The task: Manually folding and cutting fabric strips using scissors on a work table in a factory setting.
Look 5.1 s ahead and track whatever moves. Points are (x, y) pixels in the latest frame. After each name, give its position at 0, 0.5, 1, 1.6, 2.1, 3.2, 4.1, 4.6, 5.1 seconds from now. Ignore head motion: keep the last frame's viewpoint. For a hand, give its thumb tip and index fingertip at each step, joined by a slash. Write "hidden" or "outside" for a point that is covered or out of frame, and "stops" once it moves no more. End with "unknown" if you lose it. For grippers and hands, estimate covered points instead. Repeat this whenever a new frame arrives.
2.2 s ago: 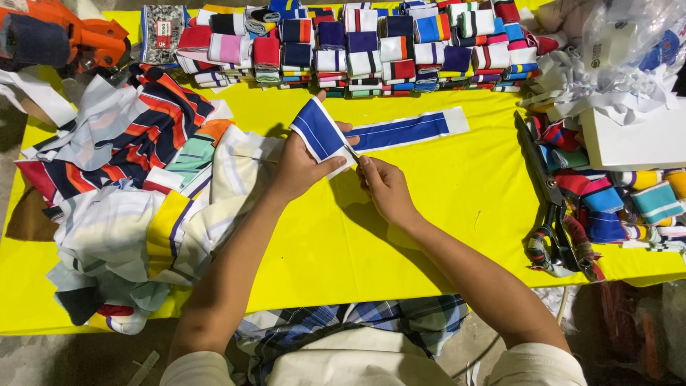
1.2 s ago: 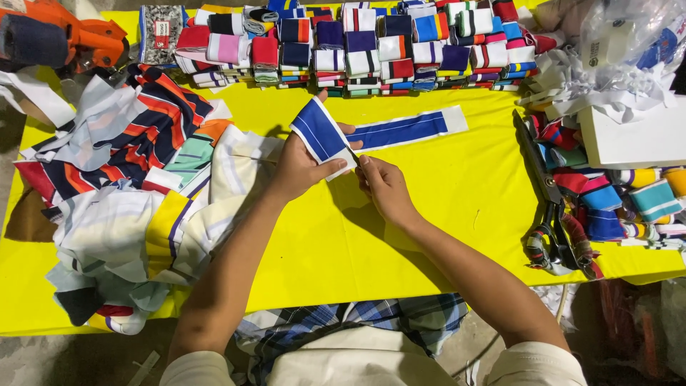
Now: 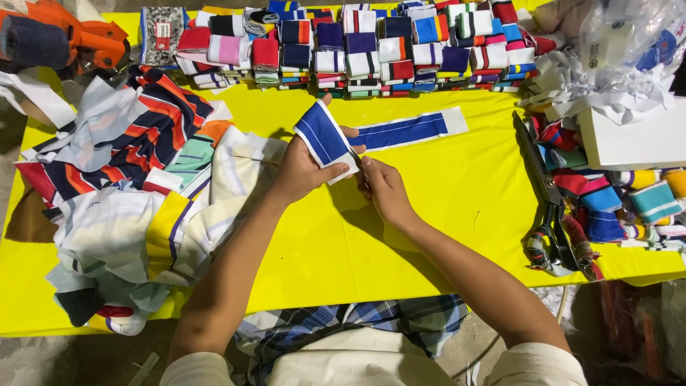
blue fabric strip with white edges: (325, 137) (327, 141) (342, 156) (343, 153) (344, 148) (353, 156) (327, 133) (334, 139) (335, 140)
small black thread snips: (359, 163) (371, 149) (371, 156) (372, 155) (376, 149) (388, 149) (358, 151) (360, 156) (359, 157)
left hand: (350, 168)/(337, 107) (352, 176)/(338, 108) (353, 171)/(339, 175) (352, 157)/(355, 161) (352, 161)/(351, 147) (322, 136)/(369, 146) (339, 145)/(330, 127) (345, 157)/(339, 133) (349, 150)/(342, 134)
right hand: (365, 153)/(358, 183) (359, 155)/(356, 154) (357, 165)/(362, 176) (356, 164)/(365, 177) (361, 158)/(367, 170) (370, 163)/(373, 168) (367, 149)/(361, 178) stops

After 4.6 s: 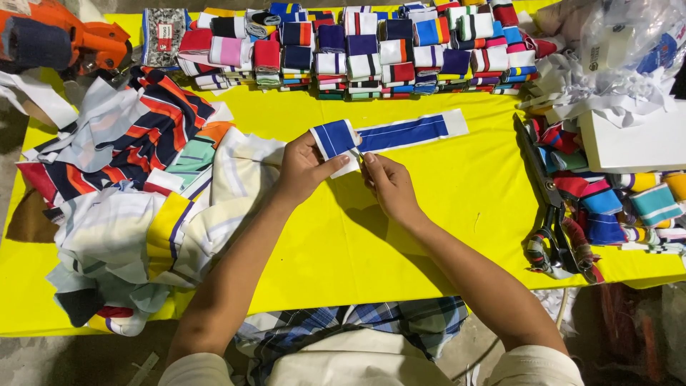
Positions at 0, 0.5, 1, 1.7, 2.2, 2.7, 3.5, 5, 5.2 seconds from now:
blue fabric strip with white edges: (334, 142) (336, 142) (337, 145) (339, 145) (340, 145) (340, 145) (342, 148) (342, 154) (347, 151)
small black thread snips: (360, 159) (359, 160) (363, 159) (366, 160) (365, 159) (366, 158) (366, 158) (387, 153) (393, 142)
left hand: (345, 160)/(340, 135) (349, 152)/(343, 137) (349, 152)/(341, 140) (352, 153)/(343, 139) (352, 154)/(343, 139) (353, 156)/(344, 140) (358, 157)/(347, 141) (346, 138)/(330, 125) (363, 159)/(359, 167)
right hand: (367, 151)/(362, 181) (367, 155)/(360, 183) (369, 153)/(360, 181) (371, 153)/(360, 179) (371, 154)/(360, 177) (370, 153)/(360, 177) (371, 153)/(359, 174) (370, 167)/(374, 166) (371, 156)/(373, 155)

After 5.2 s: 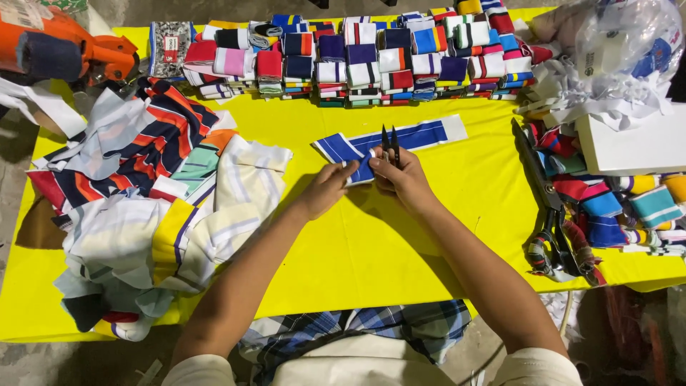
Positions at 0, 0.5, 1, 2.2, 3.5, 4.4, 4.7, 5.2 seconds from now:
blue fabric strip with white edges: (346, 157) (346, 164) (343, 160) (329, 144) (333, 149) (338, 151) stops
small black thread snips: (390, 148) (380, 155) (383, 151) (357, 163) (360, 164) (364, 166) stops
left hand: (362, 164)/(358, 173) (355, 160)/(364, 162) (343, 146)/(341, 171) (340, 160)/(333, 141) (348, 161)/(333, 142) (356, 166)/(340, 143) stops
right hand: (369, 161)/(371, 161) (362, 166)/(365, 168) (364, 160)/(365, 163) (364, 158)/(357, 184) (366, 158)/(360, 183) stops

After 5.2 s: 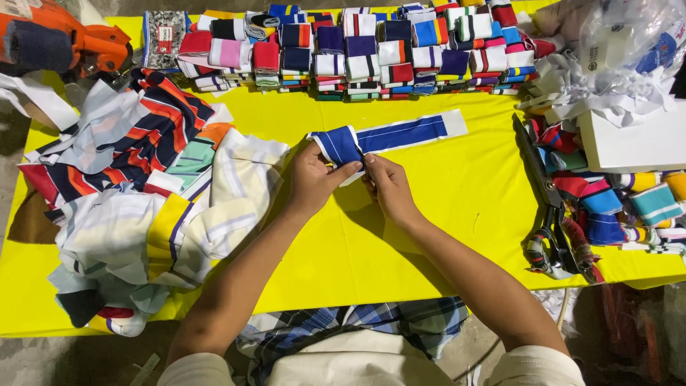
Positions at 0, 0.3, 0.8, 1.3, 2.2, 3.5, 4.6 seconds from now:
blue fabric strip with white edges: (339, 148) (340, 148) (340, 149) (344, 151) (353, 158) (320, 137) (336, 148)
small black thread snips: (366, 164) (368, 167) (368, 166) (368, 166) (386, 147) (379, 159) (365, 162)
left hand: (356, 165)/(339, 139) (358, 165)/(343, 139) (357, 166)/(345, 142) (358, 168)/(345, 144) (369, 186)/(359, 147) (337, 149)/(330, 126) (356, 165)/(349, 132)
right hand: (369, 155)/(363, 178) (369, 154)/(362, 177) (371, 154)/(364, 177) (372, 154)/(367, 179) (367, 151)/(367, 151) (367, 158)/(364, 159) (370, 155)/(365, 162)

